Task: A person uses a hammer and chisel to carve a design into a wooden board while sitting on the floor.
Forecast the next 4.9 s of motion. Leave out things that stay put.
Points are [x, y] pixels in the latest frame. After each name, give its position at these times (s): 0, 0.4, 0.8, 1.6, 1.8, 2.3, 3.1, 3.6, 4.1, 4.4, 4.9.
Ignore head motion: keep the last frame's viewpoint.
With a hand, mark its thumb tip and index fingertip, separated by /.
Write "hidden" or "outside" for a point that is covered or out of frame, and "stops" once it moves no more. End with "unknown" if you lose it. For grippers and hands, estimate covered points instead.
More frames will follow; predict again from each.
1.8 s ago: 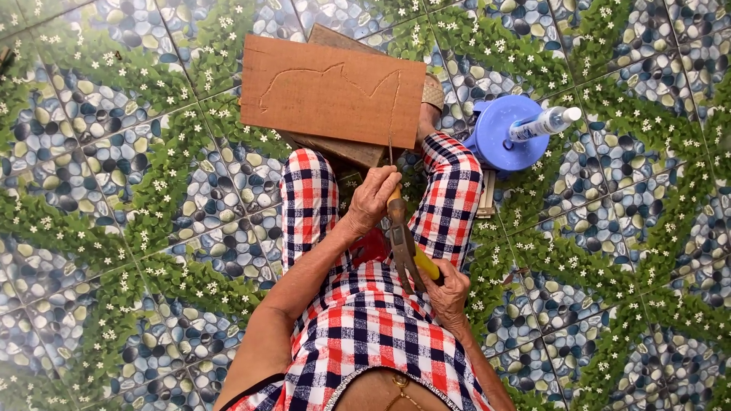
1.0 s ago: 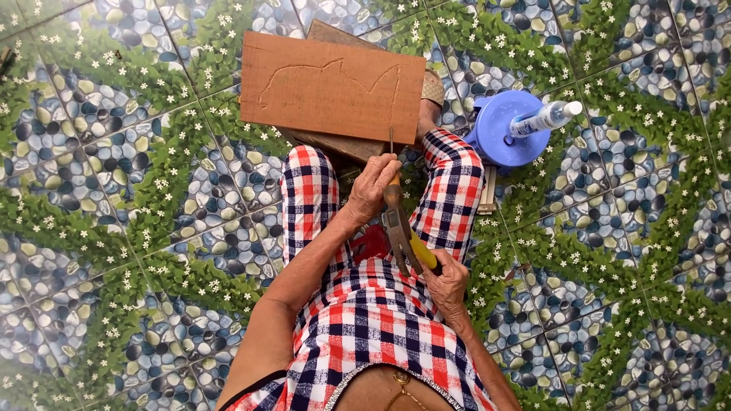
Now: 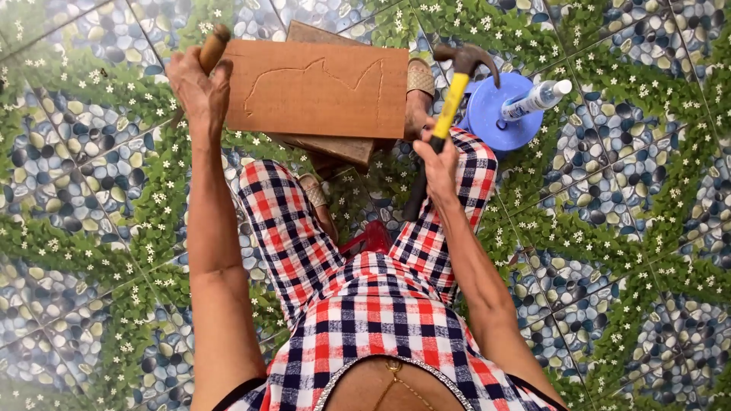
carved wooden board: [314, 89] [314, 90] [297, 88] [290, 143] [289, 146] [278, 139] [274, 138] [282, 131] [294, 108] [307, 106] [310, 108]
yellow-handled claw hammer: [447, 118] [427, 90] [482, 69] [456, 111] [455, 110] [462, 108] [465, 104] [468, 101] [446, 92] [429, 85] [419, 87]
wood-handled chisel: [203, 71] [217, 103] [172, 103] [146, 158] [145, 163] [125, 177] [118, 182] [132, 168] [172, 132] [211, 124] [219, 126]
left hand: [220, 61]/[209, 55] [247, 111]/[236, 98] [216, 115]/[208, 111] [184, 154]/[183, 146] [179, 159]/[181, 149] [156, 172]/[162, 152] [153, 177]/[154, 151] [164, 165]/[167, 145] [212, 132]/[201, 144] [243, 128]/[236, 131] [245, 131]/[234, 135]
right hand: [415, 143]/[425, 122] [398, 115]/[408, 105] [420, 107]/[440, 101] [412, 157]/[430, 146] [410, 158]/[427, 146] [420, 156]/[436, 144] [423, 148]/[438, 137] [424, 145]/[439, 135] [407, 121]/[424, 112] [397, 114]/[409, 107] [394, 118]/[404, 107]

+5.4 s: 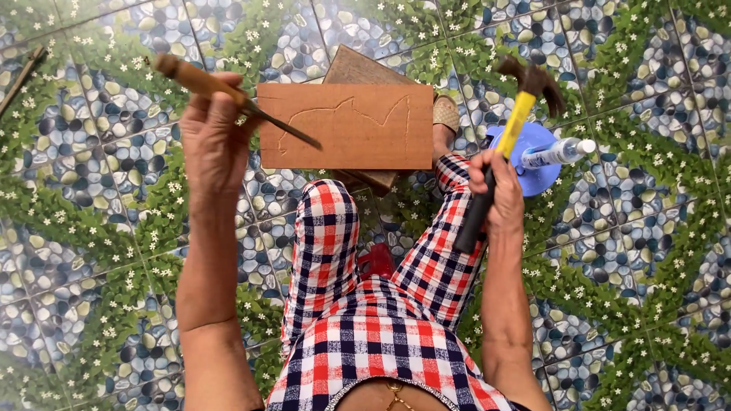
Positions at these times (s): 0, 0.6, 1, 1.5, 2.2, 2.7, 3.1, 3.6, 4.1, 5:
yellow-handled claw hammer: [507, 139] [506, 184] [494, 190] [496, 187] [495, 188] [482, 190] [472, 196] [473, 184] [468, 181] [489, 193]
wood-handled chisel: [238, 100] [341, 118] [337, 130] [380, 130] [389, 123] [401, 128] [400, 124] stops
left hand: [233, 95]/[233, 84] [332, 115]/[328, 104] [322, 126]/[321, 114] [398, 132]/[393, 133] [408, 129]/[399, 128] [414, 135]/[411, 126] [410, 132]/[407, 125] [415, 133]/[414, 123] stops
right hand: [496, 153]/[485, 160] [491, 200]/[487, 209] [483, 208]/[478, 215] [493, 200]/[479, 211] [490, 203]/[477, 213] [465, 206]/[464, 219] [461, 217]/[479, 188] [466, 208]/[469, 189] [460, 206]/[464, 196] [474, 215]/[476, 205]

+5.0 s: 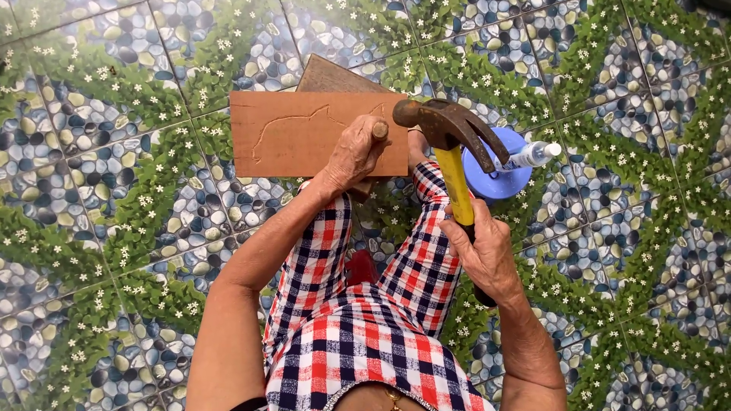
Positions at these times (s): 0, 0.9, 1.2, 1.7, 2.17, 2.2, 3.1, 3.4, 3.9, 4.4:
yellow-handled claw hammer: [459, 199] [433, 191] [467, 195] [480, 196] [480, 201] [479, 202] [439, 197] [500, 188] [464, 199] [454, 159]
wood-handled chisel: [378, 132] [377, 132] [386, 137] [380, 135] [382, 133] [382, 134] [370, 130] [388, 139] [395, 143] [364, 127]
left hand: [390, 141]/[384, 130] [390, 139]/[384, 132] [395, 144]/[392, 133] [392, 142]/[388, 130] [393, 143]/[387, 132] [392, 143]/[387, 131] [386, 137]/[379, 132] [397, 145]/[394, 133] [397, 150]/[397, 138] [380, 132]/[371, 134]
right hand: [445, 221]/[447, 210] [429, 209]/[433, 206] [456, 215]/[460, 210] [460, 215]/[463, 212] [458, 220]/[463, 217] [458, 221]/[463, 217] [435, 223]/[445, 224] [479, 209]/[479, 202] [456, 220]/[458, 220] [428, 171]/[434, 172]

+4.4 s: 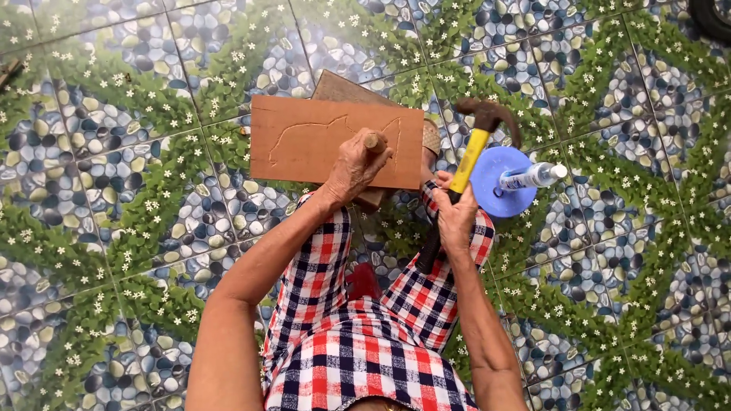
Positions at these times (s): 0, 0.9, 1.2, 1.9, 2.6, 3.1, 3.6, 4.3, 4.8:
yellow-handled claw hammer: [463, 177] [442, 178] [449, 178] [458, 210] [489, 218] [529, 235] [517, 239] [502, 237] [498, 235]
wood-handled chisel: [375, 143] [396, 153] [397, 152] [413, 168] [408, 154] [389, 142] [397, 148] stops
left hand: [391, 149]/[382, 150] [406, 160]/[401, 153] [404, 160]/[402, 153] [415, 173]/[415, 162] [404, 162]/[408, 153] [402, 155]/[393, 152] [410, 161]/[398, 157] stops
right hand: [436, 187]/[442, 189] [418, 191]/[425, 183] [423, 190]/[431, 186] [448, 231]/[462, 228] [475, 235]/[479, 237] [495, 245]/[497, 248] [490, 249]/[491, 252] [477, 249]/[481, 251] [475, 247]/[479, 251]

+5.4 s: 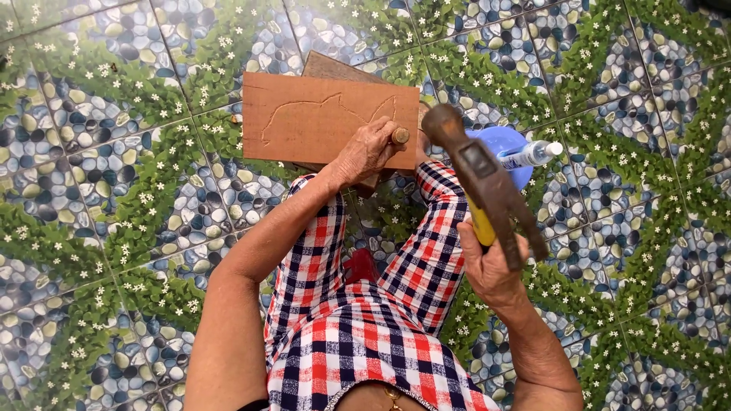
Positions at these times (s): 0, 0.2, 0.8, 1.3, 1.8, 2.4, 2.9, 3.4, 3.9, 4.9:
yellow-handled claw hammer: [481, 221] [456, 200] [492, 208] [479, 209] [512, 217] [483, 174] [427, 160] [421, 177] [440, 211] [443, 210]
wood-handled chisel: [397, 136] [394, 136] [391, 129] [395, 132] [395, 136] [389, 132] [363, 136] [351, 138] [357, 138] [367, 140]
left hand: [402, 145]/[396, 138] [403, 142]/[394, 138] [402, 140]/[398, 130] [403, 142]/[396, 134] [403, 145]/[396, 135] [402, 144]/[392, 138] [380, 144]/[374, 141] [365, 144]/[361, 143] [370, 148]/[368, 143] [380, 152]/[372, 149]
right hand: [463, 226]/[468, 223] [449, 217]/[460, 216] [468, 223]/[475, 223] [464, 224]/[469, 226] [485, 220]/[488, 218] [456, 189]/[457, 185] [409, 166]/[415, 166] [403, 186]/[407, 178] [426, 221]/[425, 231] [428, 222]/[428, 230]

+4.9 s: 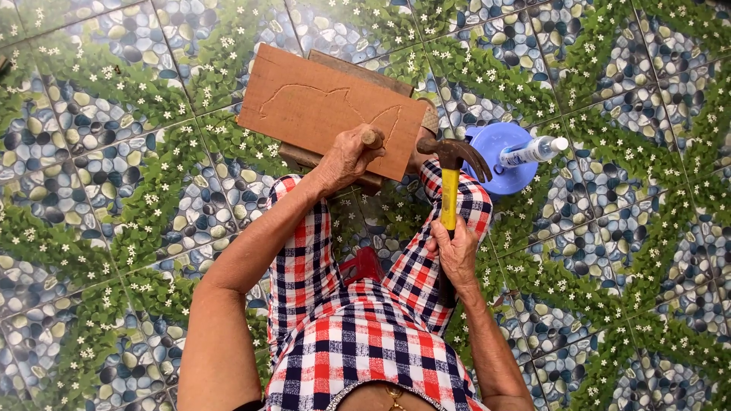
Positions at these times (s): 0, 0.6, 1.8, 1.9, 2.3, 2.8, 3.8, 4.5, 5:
yellow-handled claw hammer: [449, 209] [434, 203] [457, 208] [457, 206] [451, 200] [469, 201] [456, 204] [461, 209] [470, 211]
right hand: [434, 220]/[434, 229] [431, 219]/[439, 218] [446, 227]/[451, 229] [447, 226]/[452, 227] [446, 209]/[449, 208] [455, 217]/[462, 219] [449, 222]/[454, 225] [448, 218]/[445, 213] [451, 219]/[460, 216]

